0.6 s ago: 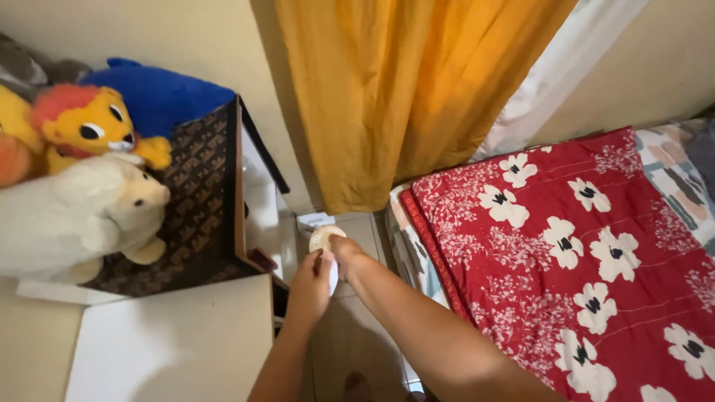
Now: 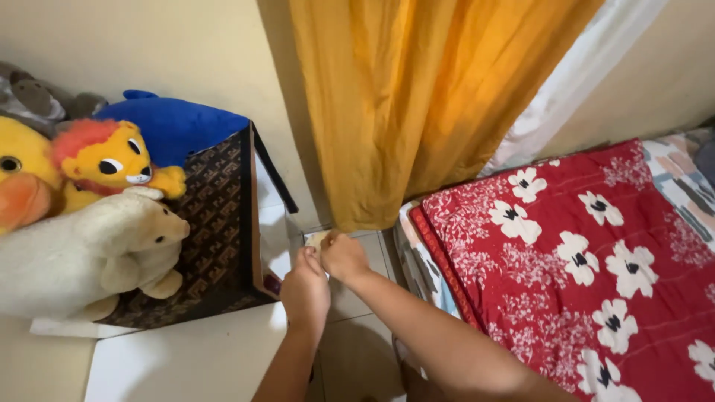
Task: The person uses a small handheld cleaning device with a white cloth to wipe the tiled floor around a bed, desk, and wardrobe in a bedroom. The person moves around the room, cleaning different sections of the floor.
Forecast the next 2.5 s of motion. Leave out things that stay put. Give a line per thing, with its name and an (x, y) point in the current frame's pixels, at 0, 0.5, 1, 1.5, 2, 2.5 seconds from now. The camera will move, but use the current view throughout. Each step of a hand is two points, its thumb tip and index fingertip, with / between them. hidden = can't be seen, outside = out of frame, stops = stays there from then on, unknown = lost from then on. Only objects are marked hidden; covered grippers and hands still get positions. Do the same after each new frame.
white handheld cleaning device with cloth: (318, 250) (336, 239) (347, 234) (331, 206) (291, 196) (273, 182)
left hand: (311, 252)/(313, 249) (324, 229)/(329, 231) (335, 218)/(338, 221) (320, 184)/(322, 194) (279, 168)/(270, 181) (247, 163)/(257, 179)
right hand: (321, 247)/(331, 243) (338, 223)/(337, 227) (341, 220)/(344, 222) (330, 194)/(328, 195) (297, 185)/(290, 179) (287, 173)/(265, 159)

